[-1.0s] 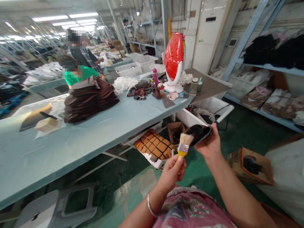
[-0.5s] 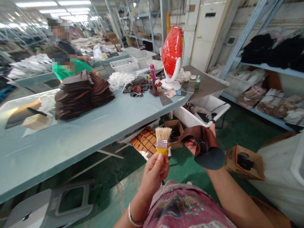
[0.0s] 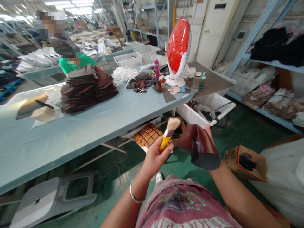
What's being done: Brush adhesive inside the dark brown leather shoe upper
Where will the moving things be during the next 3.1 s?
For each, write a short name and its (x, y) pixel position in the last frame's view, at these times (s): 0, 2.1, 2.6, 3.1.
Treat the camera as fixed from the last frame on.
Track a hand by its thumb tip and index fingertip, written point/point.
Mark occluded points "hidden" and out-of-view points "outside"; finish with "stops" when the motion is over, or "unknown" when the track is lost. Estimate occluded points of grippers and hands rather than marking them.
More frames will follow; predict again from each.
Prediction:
yellow-handled brush: (169, 134) (177, 122) (166, 119) (173, 143)
dark brown leather shoe upper: hidden (175, 158) (176, 154) (185, 144)
left hand: (173, 146)/(170, 144) (175, 131)/(170, 133) (167, 124)/(164, 129) (173, 141)/(171, 154)

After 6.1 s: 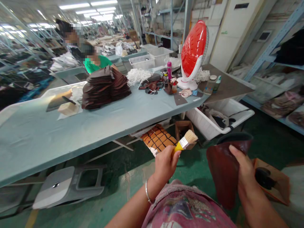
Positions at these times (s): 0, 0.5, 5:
yellow-handled brush: (184, 142) (188, 139) (96, 117)
left hand: (178, 152)/(176, 155) (184, 149)/(181, 149) (90, 123)/(104, 129)

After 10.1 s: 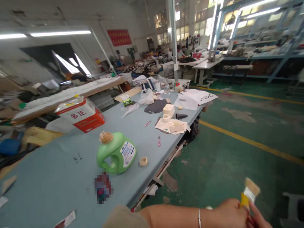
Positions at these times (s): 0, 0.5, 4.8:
yellow-handled brush: (248, 194) (213, 147) (226, 114)
white paper sheet with gray patch: (186, 102) (186, 102) (204, 94)
left hand: (254, 209)/(251, 220) (214, 154)/(214, 159) (210, 97)/(212, 100)

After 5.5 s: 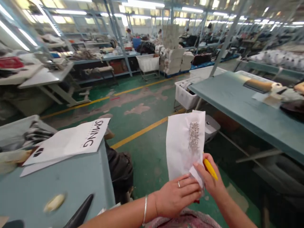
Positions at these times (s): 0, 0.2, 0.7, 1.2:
yellow-handled brush: (209, 168) (247, 187) outside hidden
white paper sheet with gray patch: (186, 146) (221, 160) outside outside
left hand: (193, 201)/(203, 196) (220, 184)/(229, 179) outside outside
right hand: (197, 164)/(200, 163) (232, 180)/(237, 180) outside unknown

